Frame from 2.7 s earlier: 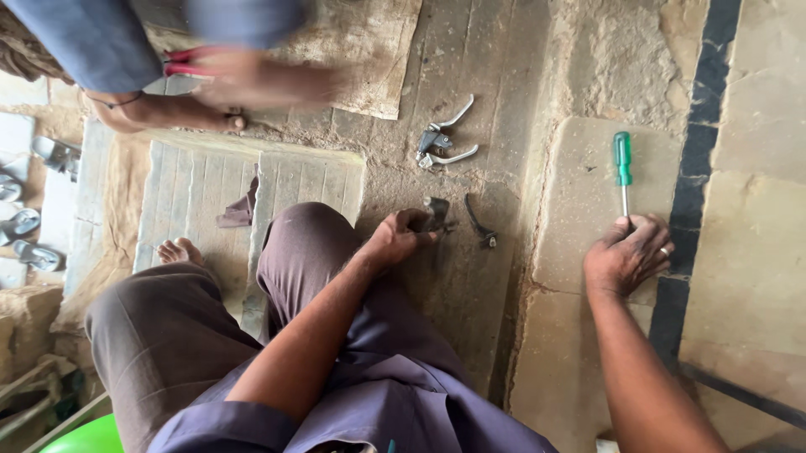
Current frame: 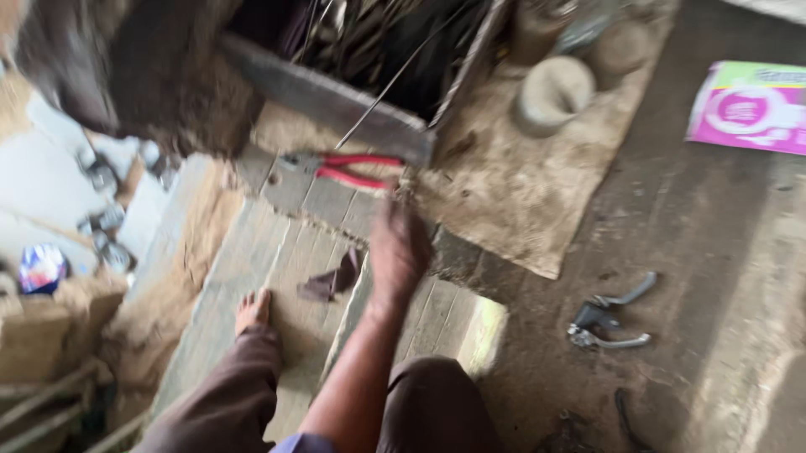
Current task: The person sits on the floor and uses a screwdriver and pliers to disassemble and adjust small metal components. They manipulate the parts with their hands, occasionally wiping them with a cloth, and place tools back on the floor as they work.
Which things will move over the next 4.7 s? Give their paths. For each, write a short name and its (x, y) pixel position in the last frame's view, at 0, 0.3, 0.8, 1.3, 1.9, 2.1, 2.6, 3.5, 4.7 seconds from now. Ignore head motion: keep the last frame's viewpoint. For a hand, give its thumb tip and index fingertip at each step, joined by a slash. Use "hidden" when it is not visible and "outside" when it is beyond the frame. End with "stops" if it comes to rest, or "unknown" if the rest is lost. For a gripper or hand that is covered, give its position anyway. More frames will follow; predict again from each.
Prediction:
red-handled pliers: (338, 167) (316, 197) (331, 277) outside outside stops
silver brake lever with black clamp: (607, 306) (607, 306) (607, 306) (607, 306) (607, 306) (607, 306) (609, 399) (541, 426) (561, 400)
left hand: (403, 219)/(397, 188) (345, 219)/(342, 201) (359, 295)/(338, 287) outside outside/(537, 430) outside/(533, 426) (552, 435)/(551, 403) (557, 432)/(549, 385) (595, 432)/(586, 379)

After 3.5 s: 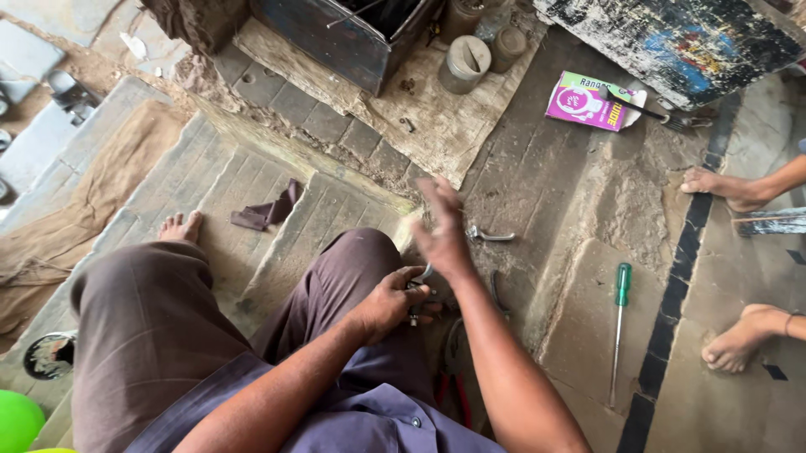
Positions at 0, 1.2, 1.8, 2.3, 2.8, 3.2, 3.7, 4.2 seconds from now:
green-handled screwdriver: (618, 325) (611, 298) (464, 353) (459, 362) (462, 361) (475, 358) (470, 369) (472, 360)
silver brake lever with black clamp: (417, 286) (434, 244) (423, 249) (425, 247) (433, 255) (436, 255) (435, 261) (448, 274)
left hand: (427, 289)/(426, 271) (450, 264)/(449, 238) (437, 274)/(436, 257) (435, 272)/(436, 253) (434, 271)/(439, 256) (433, 274)/(439, 256) (434, 276)/(442, 259) (438, 283)/(443, 275)
right hand: (417, 219)/(437, 185) (613, 287)/(618, 291) (482, 410)/(484, 382) (495, 398)/(468, 381) (494, 399)/(471, 383) (517, 405)/(508, 385) (504, 409)/(486, 384) (502, 399)/(478, 381)

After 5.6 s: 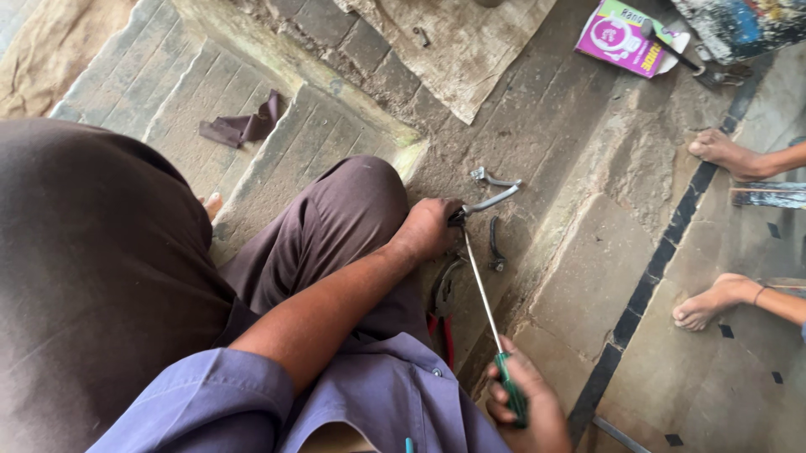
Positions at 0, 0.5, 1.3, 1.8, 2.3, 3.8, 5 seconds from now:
right hand: (503, 364)/(495, 340) (514, 364)/(505, 342) (514, 361)/(513, 339) (520, 364)/(493, 346) (521, 359)/(494, 337) (520, 358)/(495, 344) (525, 361)/(511, 341)

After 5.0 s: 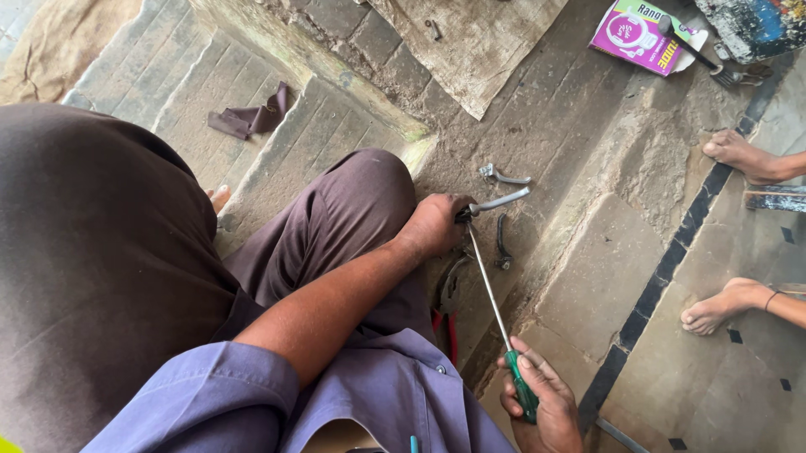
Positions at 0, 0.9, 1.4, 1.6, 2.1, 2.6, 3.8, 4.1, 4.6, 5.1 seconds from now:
right hand: (530, 361)/(516, 341) (522, 364)/(502, 342) (524, 358)/(499, 338) (523, 356)/(503, 339) (513, 363)/(499, 344) (519, 365)/(503, 344) (527, 366)/(516, 345) (530, 364)/(503, 344) (511, 364)/(489, 343) (517, 366)/(526, 341)

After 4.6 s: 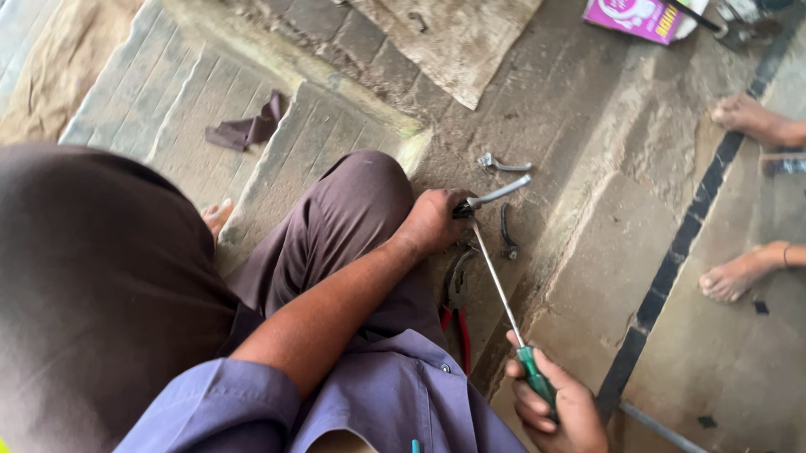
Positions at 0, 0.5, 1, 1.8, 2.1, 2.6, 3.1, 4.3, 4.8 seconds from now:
green-handled screwdriver: (513, 322) (517, 318) (503, 328) (496, 326) (498, 323) (569, 259) (575, 175) (472, 244) (518, 191)
silver brake lever with black clamp: (477, 201) (468, 209) (466, 207) (463, 203) (461, 201) (443, 169) (444, 165) (490, 208) (468, 182)
left hand: (470, 224)/(474, 200) (465, 231)/(472, 209) (464, 228)/(471, 206) (463, 225)/(470, 203) (465, 224)/(470, 202) (457, 193)/(456, 174) (456, 190)/(458, 167) (463, 232)/(479, 199) (462, 223)/(472, 193)
right hand: (523, 354)/(500, 334) (528, 356)/(536, 329) (527, 355)/(501, 335) (519, 354)/(497, 333) (527, 347)/(500, 331) (605, 267)/(625, 248) (593, 153)/(644, 115) (509, 219)/(496, 216) (477, 196)/(485, 201)

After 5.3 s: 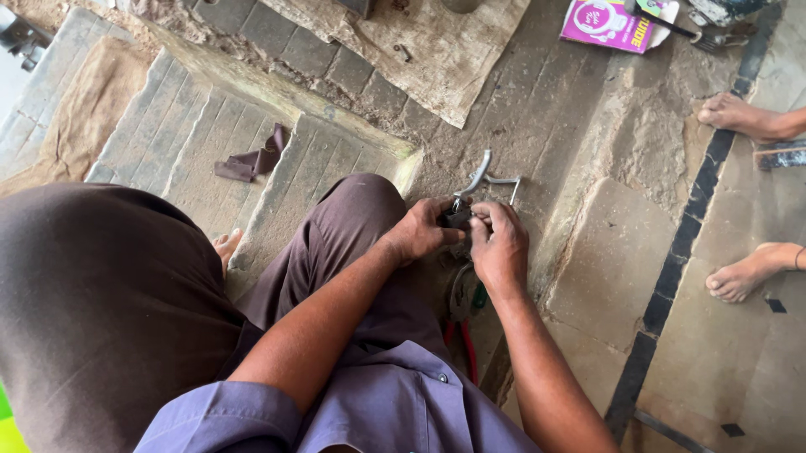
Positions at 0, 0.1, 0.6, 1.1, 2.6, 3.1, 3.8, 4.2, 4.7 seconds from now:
silver brake lever with black clamp: (462, 199) (461, 198) (460, 198) (463, 195) (482, 213) (490, 224) (494, 222) (506, 231) (516, 224)
left hand: (459, 238)/(465, 214) (460, 238)/(466, 214) (462, 237)/(470, 207) (461, 238)/(468, 207) (481, 252)/(489, 221) (484, 249)/(488, 234) (490, 245)/(491, 233) (489, 253)/(486, 236) (489, 238)/(490, 229)
right hand: (469, 214)/(477, 208) (470, 213)/(479, 208) (471, 211)/(478, 211) (470, 209)/(482, 215) (496, 224)/(503, 221) (509, 215)/(501, 224) (534, 212)/(483, 219) (517, 210)/(502, 213) (527, 211)/(507, 212)

